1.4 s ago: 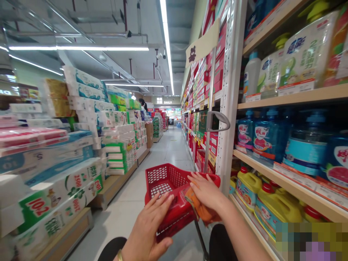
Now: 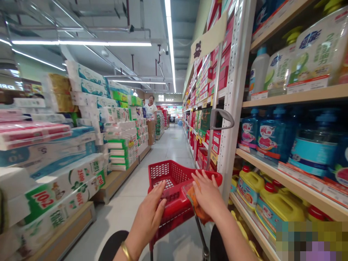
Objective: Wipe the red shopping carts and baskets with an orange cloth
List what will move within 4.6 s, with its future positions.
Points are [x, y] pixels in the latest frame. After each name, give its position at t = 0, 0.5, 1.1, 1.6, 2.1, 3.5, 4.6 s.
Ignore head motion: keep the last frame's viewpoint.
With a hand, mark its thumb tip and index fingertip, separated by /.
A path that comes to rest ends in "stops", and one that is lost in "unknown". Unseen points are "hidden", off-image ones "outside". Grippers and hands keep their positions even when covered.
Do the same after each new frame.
orange cloth: [200, 203] [198, 200] [198, 201] [199, 200] [204, 201] [200, 202] [204, 196]
left hand: [163, 200]/[166, 183] [158, 201]/[162, 184] [161, 201]/[166, 184] [167, 202]/[173, 187] [169, 202]/[176, 189] [172, 208]/[175, 185] [175, 201]/[180, 186]
right hand: [194, 181]/[191, 174] [195, 179]/[192, 172] [194, 179]/[190, 172] [194, 180]/[191, 173] [199, 178]/[196, 172] [196, 180]/[194, 172] [197, 175]/[195, 169]

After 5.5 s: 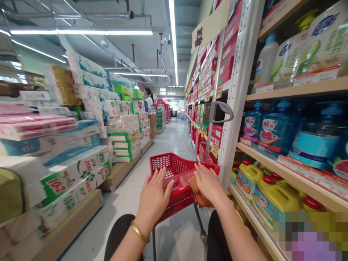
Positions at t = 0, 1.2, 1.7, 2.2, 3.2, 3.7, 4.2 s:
small red shopping cart: [177, 183] [176, 183] [175, 182] [176, 181] [170, 182] [173, 184] [169, 188]
orange cloth: [200, 191] [205, 189] [184, 196] [181, 196] [189, 196] [214, 199] [209, 187]
left hand: [172, 183]/[167, 168] [177, 193]/[175, 170] [170, 192]/[168, 169] [181, 199]/[176, 171] [179, 182]/[179, 168] [173, 177]/[172, 168] [175, 187]/[172, 176]
right hand: [195, 173]/[194, 165] [198, 167]/[196, 164] [180, 181]/[178, 169] [179, 182]/[178, 169] [187, 179]/[185, 168] [207, 179]/[202, 171] [209, 175]/[208, 168]

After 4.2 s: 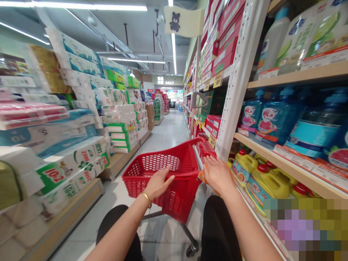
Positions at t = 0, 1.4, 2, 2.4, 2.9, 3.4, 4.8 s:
small red shopping cart: [166, 176] [177, 175] [176, 176] [175, 176] [175, 177] hidden [174, 178]
orange cloth: [206, 175] [193, 183] [192, 185] [193, 184] [191, 191] [191, 188] [178, 206]
left hand: [172, 176]/[170, 165] [177, 202]/[172, 179] [188, 217]/[180, 186] [187, 220]/[177, 187] [187, 214]/[178, 185] unknown
right hand: [205, 164]/[205, 157] [189, 171]/[189, 166] [189, 174]/[188, 167] [188, 173]/[188, 167] [188, 177]/[186, 169] [188, 176]/[187, 169] [172, 194]/[168, 184]

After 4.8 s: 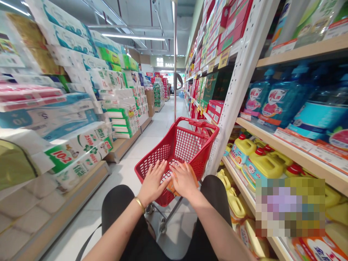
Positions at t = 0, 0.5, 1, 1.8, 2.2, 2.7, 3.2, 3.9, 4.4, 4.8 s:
small red shopping cart: [175, 159] [176, 158] [175, 158] [171, 153] stops
orange cloth: [178, 183] [180, 180] [175, 183] [175, 184] [183, 177] [193, 176] [187, 180] [188, 181] [188, 178] [177, 188]
left hand: [169, 179]/[167, 162] [170, 175]/[166, 159] [166, 175]/[162, 158] [170, 171]/[166, 155] [167, 169]/[165, 157] [173, 171]/[173, 159] [172, 174]/[173, 161] [171, 174]/[170, 161] [172, 174]/[172, 161] [173, 173]/[174, 160]
right hand: [173, 173]/[169, 165] [173, 172]/[172, 163] [168, 175]/[168, 163] [171, 172]/[170, 163] [178, 164]/[177, 158] [180, 175]/[179, 167] [179, 177]/[178, 167] [192, 161]/[189, 155] [185, 173]/[202, 159] [181, 181]/[180, 166]

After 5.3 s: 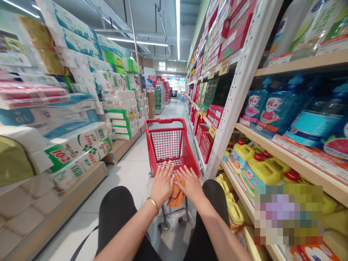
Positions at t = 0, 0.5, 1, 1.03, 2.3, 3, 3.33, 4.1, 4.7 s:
small red shopping cart: [170, 156] [169, 156] [167, 156] [167, 156] [168, 156] [167, 156] [167, 156] [165, 159] [160, 158]
orange cloth: [178, 191] [185, 186] [190, 185] [190, 185] [185, 190] [188, 189] [192, 188] [184, 195] [190, 193]
left hand: [174, 176]/[175, 164] [173, 175]/[175, 163] [174, 176]/[177, 163] [175, 176]/[177, 163] [185, 190]/[179, 167] [184, 188]/[178, 167] [185, 190]/[177, 168] [190, 193]/[181, 170] [186, 191]/[181, 168]
right hand: [177, 182]/[178, 171] [188, 175]/[188, 164] [189, 171]/[188, 164] [189, 171]/[188, 164] [186, 175]/[185, 168] [187, 174]/[188, 167] [190, 173]/[191, 165] [182, 181]/[180, 170] [188, 176]/[187, 168]

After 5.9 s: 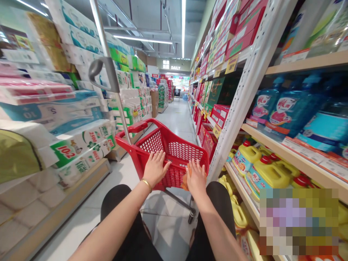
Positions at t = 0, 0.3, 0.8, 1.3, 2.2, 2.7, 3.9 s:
small red shopping cart: [166, 158] [165, 159] [165, 162] [169, 165] stops
orange cloth: [189, 181] [197, 179] [198, 178] [198, 179] [178, 181] [174, 183] [189, 179]
left hand: [170, 162]/[166, 152] [167, 160]/[163, 151] [173, 162]/[165, 161] [170, 169]/[161, 153] [168, 172]/[161, 154] [170, 173]/[164, 154] [172, 172]/[164, 153]
right hand: [189, 168]/[190, 161] [200, 165]/[201, 160] [200, 164]/[200, 159] [199, 165]/[198, 159] [180, 166]/[180, 158] [174, 168]/[174, 158] [191, 163]/[191, 158]

